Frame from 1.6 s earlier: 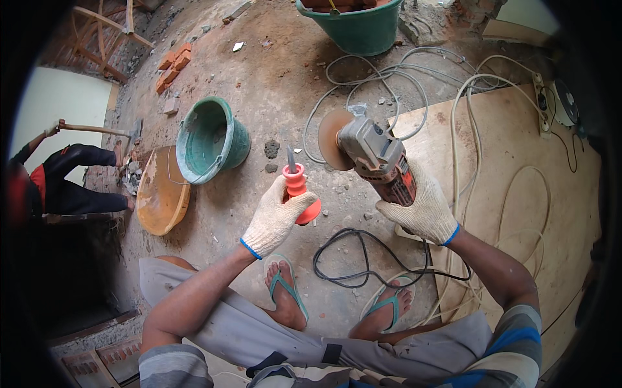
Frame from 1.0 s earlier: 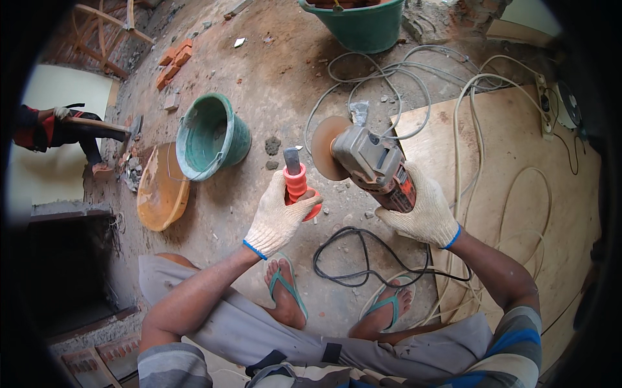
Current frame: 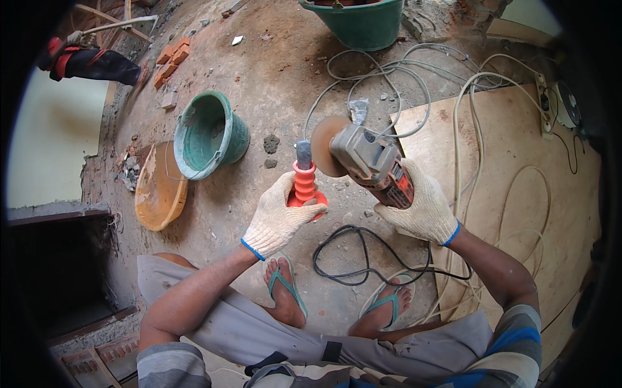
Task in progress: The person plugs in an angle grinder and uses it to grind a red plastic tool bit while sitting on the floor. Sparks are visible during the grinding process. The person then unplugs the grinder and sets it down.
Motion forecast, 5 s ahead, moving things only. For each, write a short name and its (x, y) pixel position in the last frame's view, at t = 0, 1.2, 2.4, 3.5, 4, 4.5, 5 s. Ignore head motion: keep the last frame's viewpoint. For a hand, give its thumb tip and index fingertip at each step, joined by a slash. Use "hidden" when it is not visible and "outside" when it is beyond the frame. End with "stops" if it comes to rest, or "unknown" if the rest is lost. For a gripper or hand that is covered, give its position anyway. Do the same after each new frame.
chisel with red plastic handle: (305, 182) (302, 184) (297, 182) (297, 181) (294, 176) (299, 181) (298, 179)
left hand: (322, 208)/(308, 179) (318, 204)/(304, 178) (313, 202)/(298, 176) (308, 200)/(292, 173) (310, 198)/(294, 172) (316, 202)/(300, 176) (313, 201)/(299, 175)

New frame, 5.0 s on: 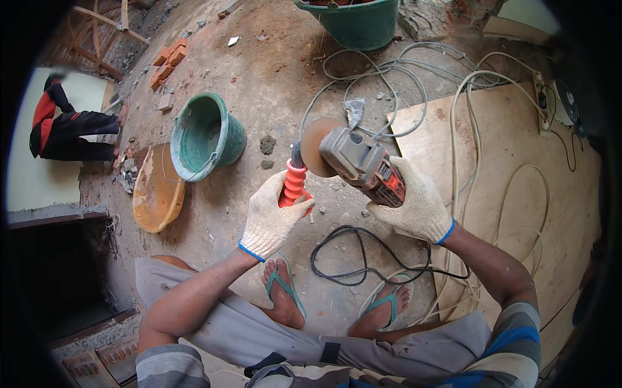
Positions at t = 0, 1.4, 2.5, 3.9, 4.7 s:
chisel with red plastic handle: (294, 180) (282, 176) (284, 181) (287, 178) (290, 181)
angle grinder: (360, 164) (376, 160) (355, 175) (359, 169) (356, 169)
left hand: (309, 202)/(295, 176) (292, 187)/(277, 162) (303, 194)/(284, 165) (304, 194)/(286, 166) (303, 195)/(289, 171)

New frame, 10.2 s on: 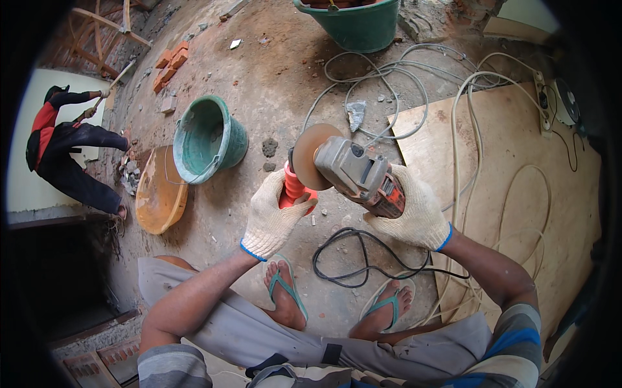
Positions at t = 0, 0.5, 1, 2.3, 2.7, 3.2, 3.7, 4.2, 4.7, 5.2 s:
chisel with red plastic handle: (294, 187) (292, 182) (287, 187) (293, 185) (279, 170) (281, 165) (283, 179) (287, 178) (286, 170) (281, 180)
angle grinder: (357, 175) (358, 173) (355, 184) (356, 174) (389, 146) (376, 160) (352, 179) (355, 173) (375, 162) (347, 179)
left hand: (312, 200)/(296, 172) (310, 200)/(293, 172) (310, 198)/(293, 170) (310, 200)/(295, 173) (291, 180)/(274, 154) (293, 181)/(276, 155) (302, 193)/(287, 160) stops
right hand: (369, 221)/(381, 166) (370, 219)/(382, 166) (369, 228)/(379, 173) (368, 221)/(382, 168) (384, 196)/(401, 156) (379, 208)/(396, 161) (372, 217)/(380, 166) (372, 213)/(383, 160) (377, 208)/(394, 159) (367, 220)/(376, 165)

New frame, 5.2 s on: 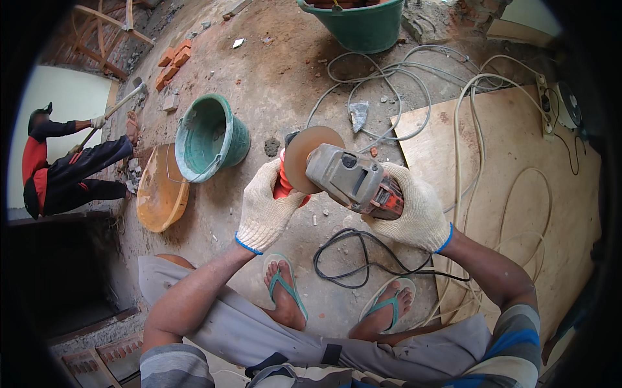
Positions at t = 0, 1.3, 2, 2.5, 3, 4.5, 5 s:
angle grinder: (349, 179) (364, 170) (356, 173) (374, 160) (365, 181) (347, 188) (357, 174)
right hand: (369, 220)/(379, 166) (373, 218)/(388, 164) (367, 222)/(382, 165) (375, 211)/(391, 164) (374, 227)/(387, 170) (367, 228)/(375, 174) (369, 221)/(383, 165)

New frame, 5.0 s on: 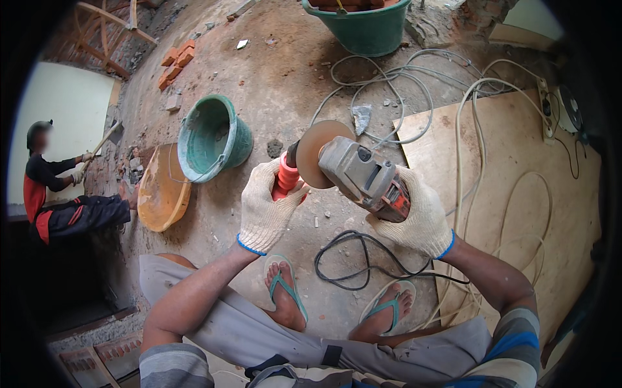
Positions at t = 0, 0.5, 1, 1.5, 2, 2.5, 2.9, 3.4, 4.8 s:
chisel with red plastic handle: (287, 174) (290, 171) (290, 173) (289, 175) (288, 174) (286, 184) (286, 184) (292, 181) (297, 181)
angle grinder: (361, 176) (365, 167) (364, 167) (360, 173) (374, 171) (358, 185) (358, 186) (365, 178) (371, 173)
left hand: (302, 189)/(285, 162) (303, 188)/(287, 165) (303, 188)/(287, 164) (303, 190)/(287, 163) (301, 188)/(284, 163) (307, 196)/(292, 169) (309, 198)/(295, 168) (312, 196)/(296, 167) (314, 198)/(300, 172)

